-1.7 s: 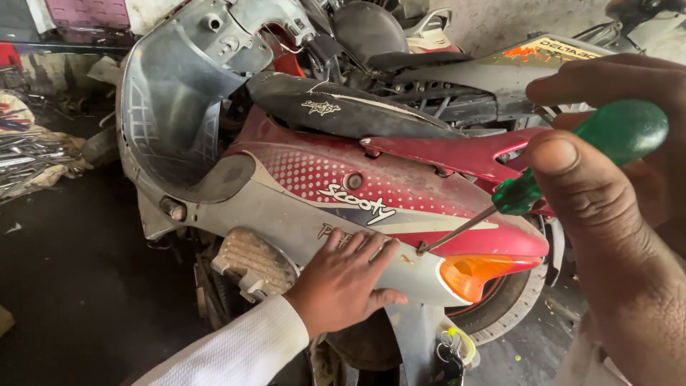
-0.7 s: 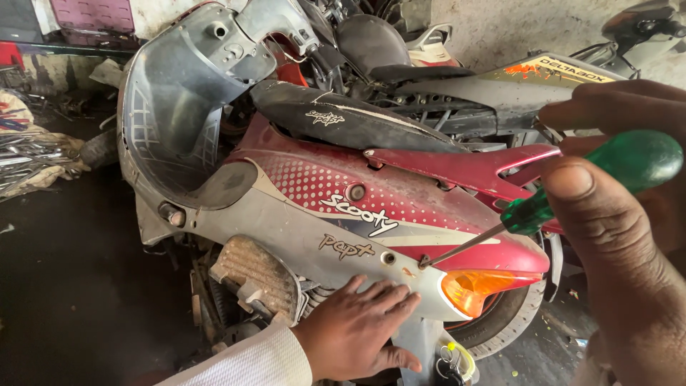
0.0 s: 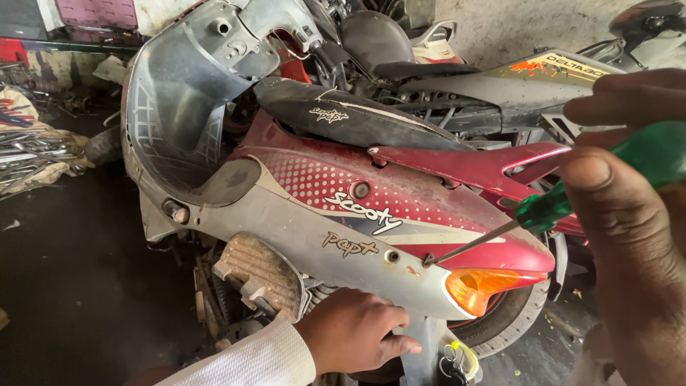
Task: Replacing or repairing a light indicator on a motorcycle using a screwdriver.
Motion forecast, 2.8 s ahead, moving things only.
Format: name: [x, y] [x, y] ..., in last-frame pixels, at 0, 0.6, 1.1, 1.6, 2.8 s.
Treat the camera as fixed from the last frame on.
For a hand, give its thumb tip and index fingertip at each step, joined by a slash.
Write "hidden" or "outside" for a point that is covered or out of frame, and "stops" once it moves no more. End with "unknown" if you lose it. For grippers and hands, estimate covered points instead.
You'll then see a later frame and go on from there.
left hand: [418, 354]/[387, 335] [426, 359]/[418, 320] [437, 372]/[430, 289] [435, 369]/[427, 285] [433, 375]/[426, 283]
right hand: [571, 174]/[612, 106] [566, 179]/[607, 104] [558, 183]/[605, 100] [567, 181]/[607, 104] [570, 186]/[603, 112]

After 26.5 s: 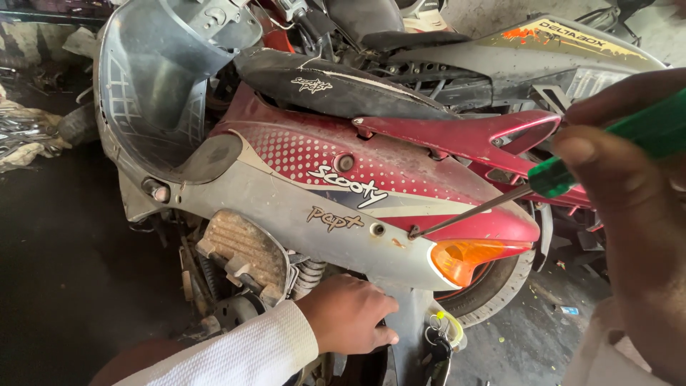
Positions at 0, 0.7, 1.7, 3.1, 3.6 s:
green-handled screwdriver: [557, 175] [551, 162] [562, 117] [591, 91] [580, 97]
left hand: [392, 343]/[376, 321] [390, 345]/[375, 325] [376, 338]/[370, 319] [610, 153]/[572, 55] [557, 173]/[546, 108]
right hand: [564, 129]/[588, 119] [574, 139]/[583, 98] [521, 118]/outside [547, 120]/[682, 15] [596, 111]/outside

